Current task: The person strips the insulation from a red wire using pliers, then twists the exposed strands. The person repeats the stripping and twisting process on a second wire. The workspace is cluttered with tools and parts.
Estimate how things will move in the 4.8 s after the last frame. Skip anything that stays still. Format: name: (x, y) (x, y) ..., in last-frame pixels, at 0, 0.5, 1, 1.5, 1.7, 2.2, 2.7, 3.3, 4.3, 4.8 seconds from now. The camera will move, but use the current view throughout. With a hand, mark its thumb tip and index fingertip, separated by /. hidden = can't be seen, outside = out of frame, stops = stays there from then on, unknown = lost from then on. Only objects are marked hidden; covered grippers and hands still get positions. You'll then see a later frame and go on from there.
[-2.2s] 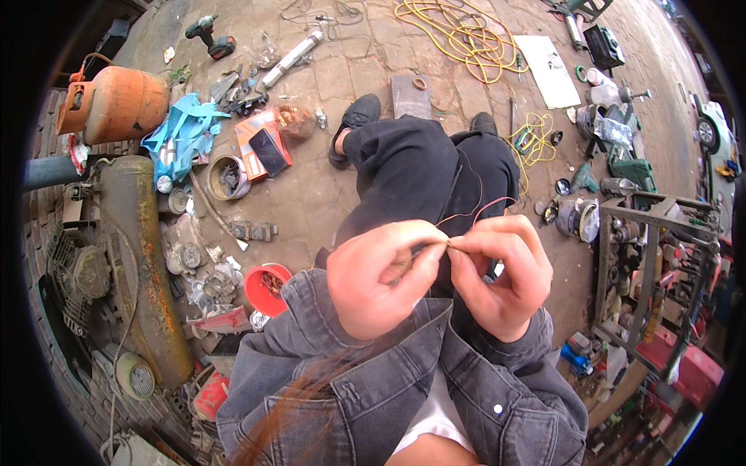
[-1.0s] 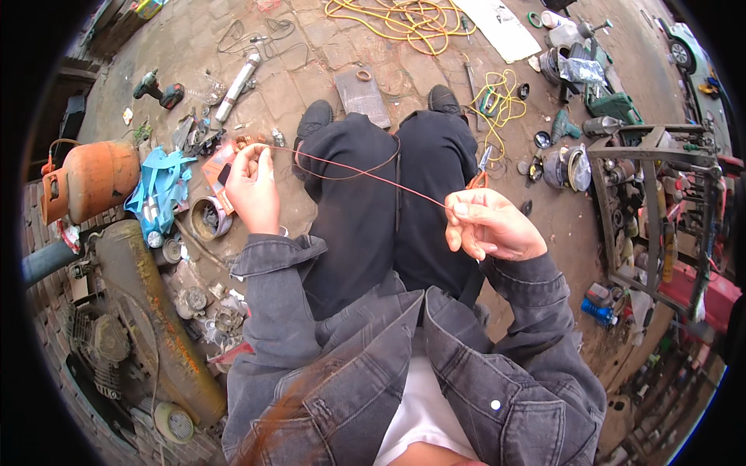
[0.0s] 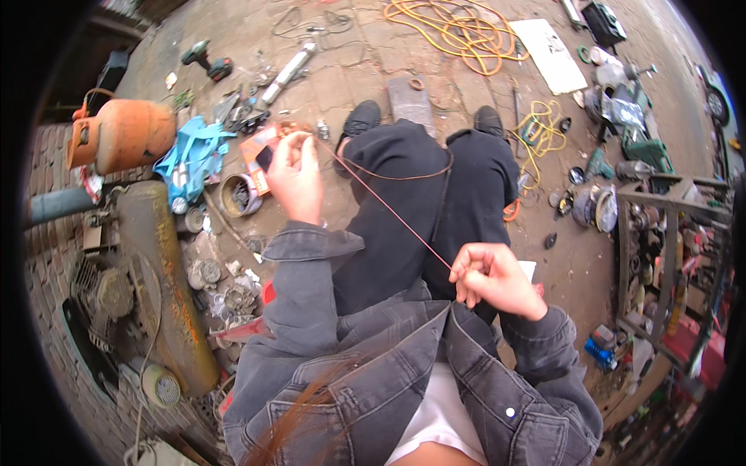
thin red wire: (387, 206) (391, 209) (434, 208) (462, 241) (484, 243) (487, 225) (479, 186) (497, 223) (402, 257) (397, 256)
orange-handled scissors: (514, 206) (514, 206) (514, 206) (514, 206) (514, 206) (502, 201) (503, 211) (538, 261) (480, 287) (475, 300)
thin brown wire: (420, 177) (417, 179) (411, 195) (401, 194) stops
left hand: (309, 141)/(305, 137) (310, 139)/(308, 134) (336, 175)/(332, 168) (442, 251)/(466, 221) (470, 243)/(476, 244) (470, 209)/(481, 210) (468, 193)/(473, 193) (484, 229)/(491, 231) (457, 279)/(469, 271) (458, 291)/(468, 280)
right hand: (462, 273)/(456, 281) (464, 280)/(461, 286) (520, 244)/(514, 245) (503, 247)/(504, 240) (509, 244)/(513, 237) (491, 210)/(501, 212) (494, 211)/(506, 219) (506, 279)/(533, 247) (453, 336)/(489, 291) (469, 342)/(474, 313)

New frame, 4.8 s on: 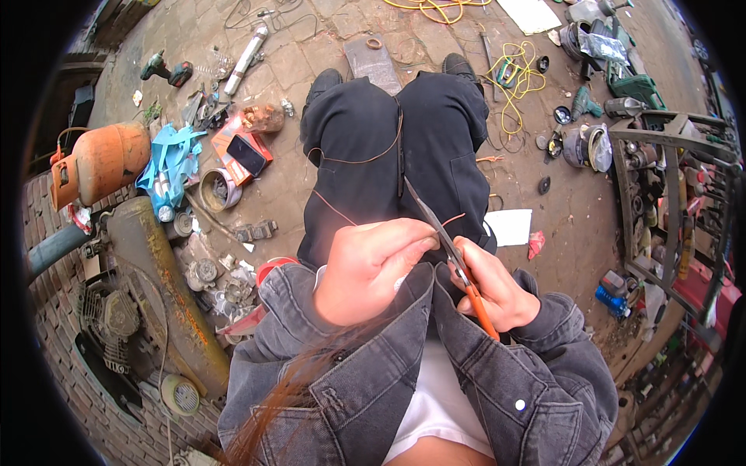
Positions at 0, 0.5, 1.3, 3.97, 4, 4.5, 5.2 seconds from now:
thin red wire: (346, 218) (343, 212) (348, 202) (353, 182) (353, 181) (371, 166) (342, 208)
orange-handled scissors: (455, 256) (482, 243) (442, 229) (486, 230) (483, 231) (459, 223) (456, 236)
left hand: (422, 248)/(432, 234) (422, 229)/(434, 231) (400, 211)/(414, 182) (416, 208)/(427, 194) (414, 207)/(426, 193) (423, 219)/(435, 204) (416, 232)/(430, 199)
right hand: (452, 304)/(454, 271) (465, 288)/(460, 239) (431, 265)/(451, 229) (450, 272)/(482, 208) (445, 276)/(479, 212) (435, 265)/(463, 220) (430, 277)/(450, 223)

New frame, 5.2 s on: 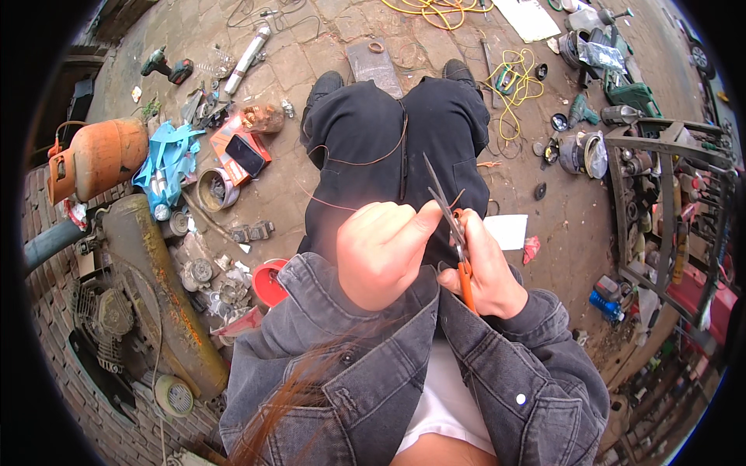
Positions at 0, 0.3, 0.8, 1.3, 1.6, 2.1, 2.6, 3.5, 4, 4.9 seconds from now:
thin red wire: (347, 209) (345, 210) (339, 215) (350, 219) (352, 220) (340, 221) (343, 224) (348, 210) (359, 194) (350, 200)
orange-handled scissors: (458, 239) (460, 239) (516, 208) (536, 208) (554, 209) (496, 213) (477, 211) (530, 192) (541, 195) (458, 213)
left hand: (420, 234)/(436, 202) (421, 226)/(434, 201) (431, 217)/(436, 200) (441, 228)/(446, 211) (439, 228)/(450, 216) (435, 223)/(436, 213) (435, 228)/(436, 215) (434, 212)/(443, 207) (434, 215)/(442, 211) (423, 218)/(431, 200)
right hand: (433, 279)/(451, 226) (440, 279)/(448, 226) (453, 234)/(475, 218) (464, 214)/(487, 209) (476, 214)/(508, 205) (457, 216)/(483, 206) (457, 213)/(476, 201) (485, 199)/(512, 190) (479, 211)/(507, 194) (426, 258)/(470, 205)

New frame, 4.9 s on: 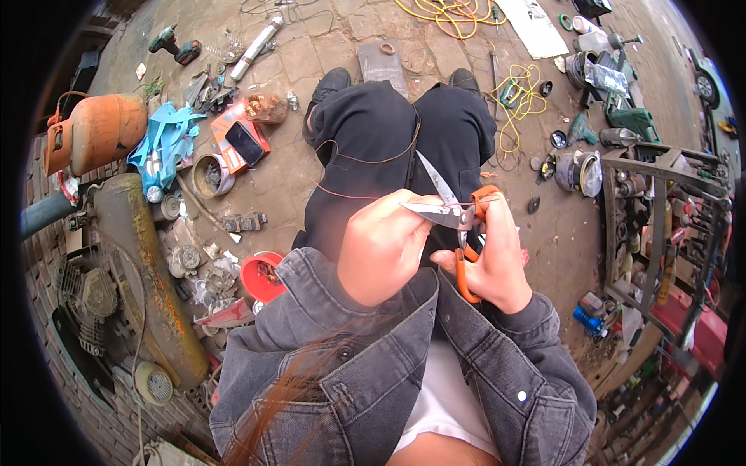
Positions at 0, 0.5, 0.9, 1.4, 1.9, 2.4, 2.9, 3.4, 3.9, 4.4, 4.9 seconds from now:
thin red wire: (359, 197) (344, 209) (343, 213) (341, 206) (340, 203) (337, 206) (359, 152) (356, 173) (374, 164) (380, 174) (375, 182)
orange-handled scissors: (462, 219) (456, 234) (462, 239) (466, 228) (455, 224) (457, 227) (472, 225) (463, 222) (461, 226) stops
left hand: (430, 221)/(440, 204) (424, 226)/(435, 211) (438, 223)/(445, 216) (429, 219)/(436, 206) (419, 209)/(425, 189) (432, 209)/(434, 205) (412, 187)/(421, 175) (429, 204)/(438, 188) (430, 224)/(442, 210) (425, 238)/(445, 207) (437, 219)/(447, 197)
right hand: (427, 260)/(473, 212) (431, 267)/(453, 227) (439, 273)/(453, 229) (434, 271)/(473, 226) (431, 255)/(455, 218) (432, 255)/(445, 223) (439, 248)/(460, 220) (434, 253)/(460, 219) (429, 256)/(464, 216) (436, 265)/(435, 219) (441, 263)/(440, 224)

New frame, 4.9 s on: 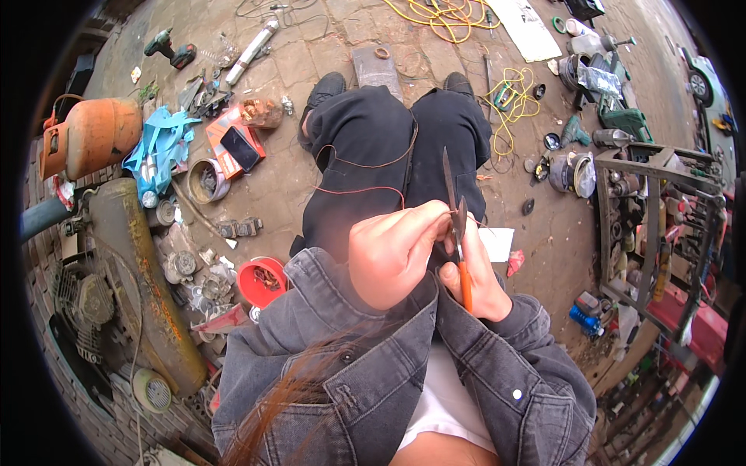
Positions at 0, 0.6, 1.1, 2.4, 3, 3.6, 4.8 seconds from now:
thin red wire: (375, 188) (379, 179) (383, 181) (384, 185) (336, 192) (372, 184) (384, 186)
orange-handled scissors: (458, 233) (529, 214) (497, 213) (519, 220) (530, 210) (479, 229) (476, 222)
left hand: (436, 223)/(446, 201) (432, 221)/(442, 205) (436, 229)/(448, 211) (432, 240)/(454, 220) (401, 189)/(407, 180) (429, 216)/(432, 199) (443, 222)/(449, 205)
right hand: (440, 266)/(439, 228) (469, 223)/(497, 214) (454, 217)/(478, 210) (470, 228)/(495, 219) (487, 231)/(516, 208) (442, 249)/(474, 220) (452, 238)/(456, 227)

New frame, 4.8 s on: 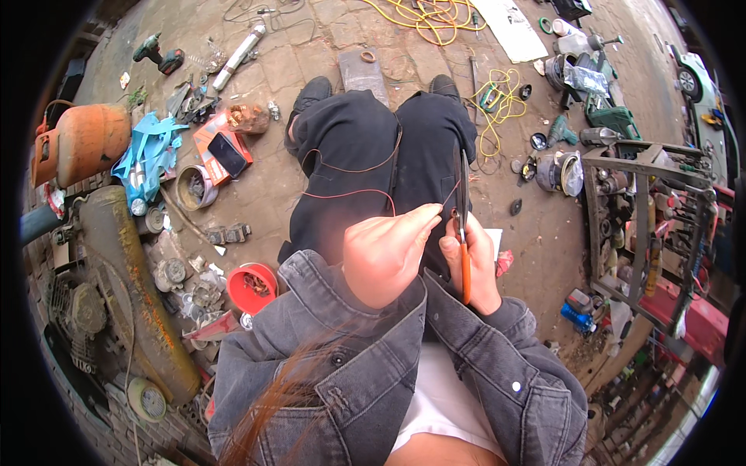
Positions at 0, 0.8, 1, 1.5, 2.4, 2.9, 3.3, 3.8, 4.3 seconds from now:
thin red wire: (368, 190) (376, 189) (376, 189) (354, 190) (366, 191) (360, 201) (361, 205) (359, 206) (355, 209)
orange-handled scissors: (462, 224) (463, 220) (464, 220) (484, 218) (465, 226) (461, 226) (462, 234) (467, 232) (550, 224)
left hand: (428, 225)/(434, 207) (430, 235)/(441, 206) (432, 235)/(440, 207) (424, 223)/(426, 184) (426, 218)/(438, 207) (435, 220)/(440, 209) (438, 222)/(447, 214) (443, 224)/(451, 216) (425, 224)/(433, 221)
right hand: (438, 240)/(442, 230) (449, 231)/(431, 241) (449, 229)/(433, 242) (456, 231)/(462, 222) (436, 244)/(469, 224) (433, 250)/(464, 223) (431, 256)/(441, 238) (446, 251)/(432, 230) (554, 231)/(529, 234)

